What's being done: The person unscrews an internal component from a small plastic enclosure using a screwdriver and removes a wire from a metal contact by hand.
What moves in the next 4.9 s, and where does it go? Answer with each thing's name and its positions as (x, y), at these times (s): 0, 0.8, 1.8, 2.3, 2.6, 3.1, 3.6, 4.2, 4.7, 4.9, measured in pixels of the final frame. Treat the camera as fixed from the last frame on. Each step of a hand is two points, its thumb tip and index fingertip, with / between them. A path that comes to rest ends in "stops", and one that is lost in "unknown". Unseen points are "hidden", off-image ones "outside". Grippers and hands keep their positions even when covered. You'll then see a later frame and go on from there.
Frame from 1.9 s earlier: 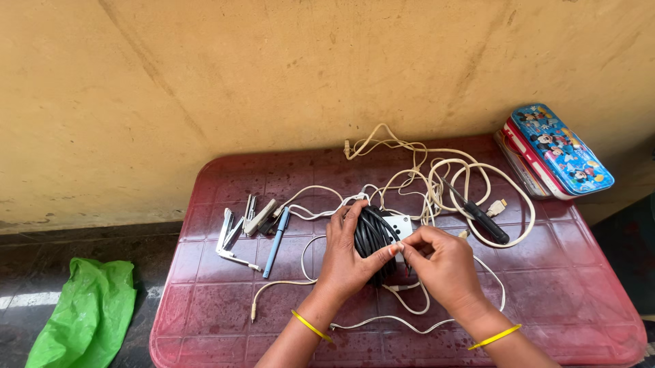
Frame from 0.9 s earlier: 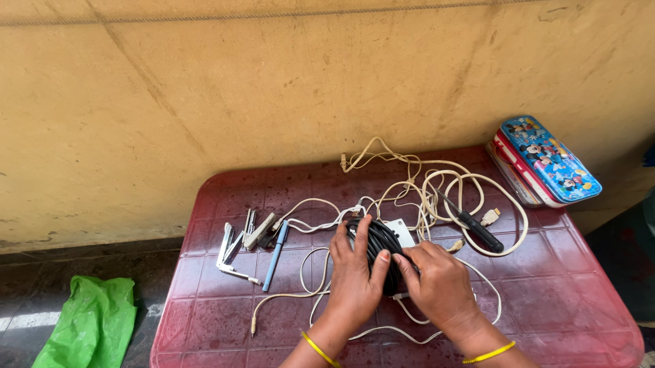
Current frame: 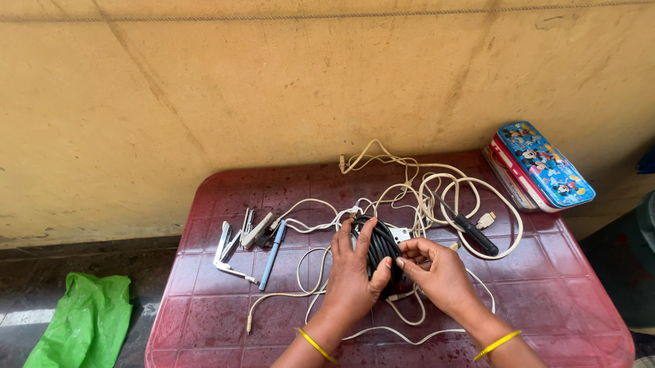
white socket box wrapped in black cord: (382, 250) (384, 255) (384, 251) (384, 253) (382, 253) (379, 253) (380, 254) (368, 251) stops
left hand: (391, 262)/(372, 218) (395, 274)/(377, 228) (388, 264)/(365, 224) (396, 271)/(369, 223) (390, 274)/(371, 223) (386, 270)/(366, 224) (390, 275)/(370, 227) (369, 257)/(342, 221) (372, 260)/(357, 217) (374, 260)/(363, 224)
right hand: (400, 263)/(401, 251) (400, 270)/(397, 261) (397, 277)/(405, 265) (403, 269)/(401, 264) (403, 273)/(399, 267) (399, 268)/(399, 266) (397, 267)/(402, 282) (384, 281)/(387, 274) (393, 281)/(393, 266) (395, 276)/(387, 265)

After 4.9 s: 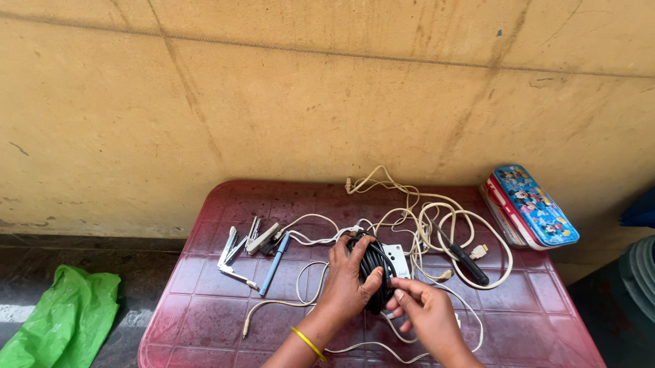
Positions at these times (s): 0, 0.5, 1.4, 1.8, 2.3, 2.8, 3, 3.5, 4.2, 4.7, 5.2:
white socket box wrapped in black cord: (378, 264) (385, 269) (378, 281) (383, 279) (312, 223) (239, 180) (238, 179) (240, 179) (256, 179) stops
black-handled screwdriver: (463, 259) (463, 259) (463, 259) (463, 259) (463, 259) (463, 259) (463, 259) (463, 259) (463, 259) (463, 259) (433, 243)
left hand: (379, 273)/(371, 238) (386, 280)/(377, 242) (365, 268)/(358, 235) (371, 283)/(362, 242) (266, 216)/(260, 198) (210, 212)/(215, 208) (211, 211)/(215, 208) (210, 210)/(219, 208) (217, 211)/(224, 207) (233, 210)/(235, 205) (278, 219)/(267, 208)
right hand: (396, 291)/(389, 280) (391, 285)/(394, 300) (406, 283)/(417, 263) (404, 280)/(409, 276) (358, 228)/(356, 213) (267, 171)/(270, 173) (266, 170)/(269, 170) (264, 172)/(269, 170) (287, 186)/(283, 186) (343, 195)/(345, 185) (436, 258)/(444, 244)

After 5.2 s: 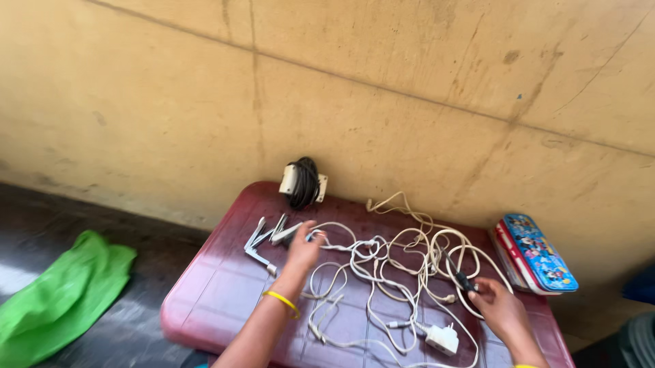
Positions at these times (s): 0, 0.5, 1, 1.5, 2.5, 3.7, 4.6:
black-handled screwdriver: (464, 282) (449, 295) (452, 288) (525, 269) (485, 293) (467, 346) (506, 298)
opened white metal stapler: (255, 246) (255, 246) (255, 246) (255, 246) (298, 257) (390, 279) (371, 289)
grey-white stapler: (285, 233) (285, 233) (285, 233) (285, 233) (310, 247) (402, 292) (397, 289)
light blue pen: (309, 278) (309, 278) (309, 278) (338, 265) (460, 273) stops
black plug: (305, 261) (305, 261) (305, 261) (309, 261) (317, 259) (409, 306) (429, 282)
tangle of white cables: (418, 268) (418, 268) (418, 268) (437, 276) (475, 274) stops
left hand: (325, 235)/(315, 224) (301, 350)/(314, 333) (329, 307)/(333, 286) (337, 282)/(330, 263) (306, 255)/(300, 241) (391, 287)/(397, 269) (357, 289)/(361, 275)
right hand: (471, 294)/(479, 283) (459, 310)/(467, 302) (472, 301)/(474, 289) (542, 280)/(547, 263) (499, 296)/(497, 286) (483, 350)/(473, 341) (519, 306)/(518, 290)

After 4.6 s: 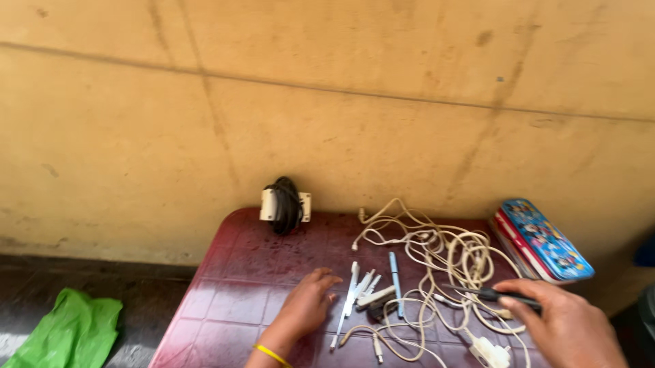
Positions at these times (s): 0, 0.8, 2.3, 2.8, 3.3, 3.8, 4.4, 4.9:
black-handled screwdriver: (493, 295) (456, 296) (385, 324) (378, 323) (366, 329) (383, 323) (376, 315) (376, 318)
left hand: (334, 298)/(338, 283) (361, 311)/(345, 287) (335, 271)/(345, 274) (341, 273)/(353, 275) (337, 275)/(350, 277) (346, 279)/(354, 280) (359, 287)/(364, 292) (365, 295)/(370, 296)
right hand: (501, 305)/(500, 288) (459, 299)/(460, 289) (380, 335)/(379, 308) (381, 340)/(374, 311) (375, 336)/(363, 348) (380, 338)/(390, 316) (385, 331)/(388, 315) (380, 332)/(376, 327)

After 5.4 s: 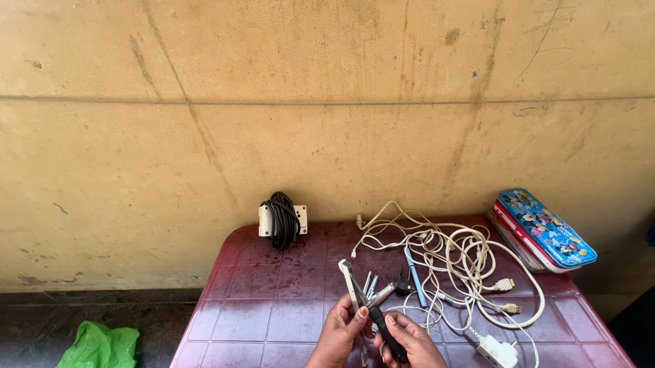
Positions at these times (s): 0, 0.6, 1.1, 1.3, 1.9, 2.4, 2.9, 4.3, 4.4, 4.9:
black-handled screwdriver: (380, 321) (374, 323) (381, 319) (377, 322) (376, 324) (382, 309) (380, 327) (372, 324) (374, 325) (386, 309)
opened white metal stapler: (355, 298) (345, 294) (350, 297) (350, 294) (352, 295) (358, 305) (352, 302) (324, 290) (307, 287) (329, 297)
left hand: (366, 308)/(369, 303) (357, 303)/(359, 301) (362, 306)/(365, 306) (349, 299)/(367, 297) (344, 296)/(361, 296) (351, 300)/(368, 303) (355, 300)/(364, 302) (331, 285)/(333, 289) (307, 276)/(313, 281) (328, 285)/(335, 293)
right hand: (389, 319)/(377, 323) (388, 320)/(368, 320) (376, 333)/(382, 311) (375, 338)/(377, 313) (375, 338)/(370, 312) (383, 325)/(379, 297) (384, 320)/(373, 338) (375, 331)/(371, 334) (379, 332)/(373, 332) (388, 323)/(385, 296)

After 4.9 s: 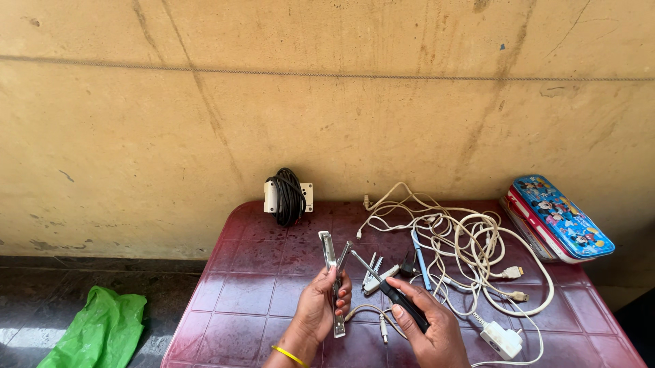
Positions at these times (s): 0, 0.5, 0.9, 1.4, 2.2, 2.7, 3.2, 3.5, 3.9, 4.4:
black-handled screwdriver: (393, 293) (391, 296) (375, 312) (374, 315) (364, 343) (409, 275) (392, 283) (393, 305) (400, 293) (381, 305)
opened white metal stapler: (334, 278) (337, 277) (316, 271) (332, 271) (285, 251) (323, 264) (332, 283) (340, 291) (357, 279) (323, 258)
left hand: (333, 266)/(340, 275) (340, 269)/(344, 277) (308, 255)/(323, 257) (330, 261)/(346, 264) (280, 240)/(292, 240) (327, 261)/(335, 268) (318, 258)/(330, 266) (322, 264)/(336, 272) (350, 278)/(367, 286) (316, 254)/(334, 265)
right hand: (395, 308)/(392, 280) (392, 311)/(389, 276) (377, 329)/(371, 295) (375, 330)/(367, 296) (368, 354)/(360, 333) (419, 290)/(415, 273) (394, 300)/(388, 286) (383, 314)/(382, 317) (381, 314)/(389, 304) (381, 320)/(379, 291)

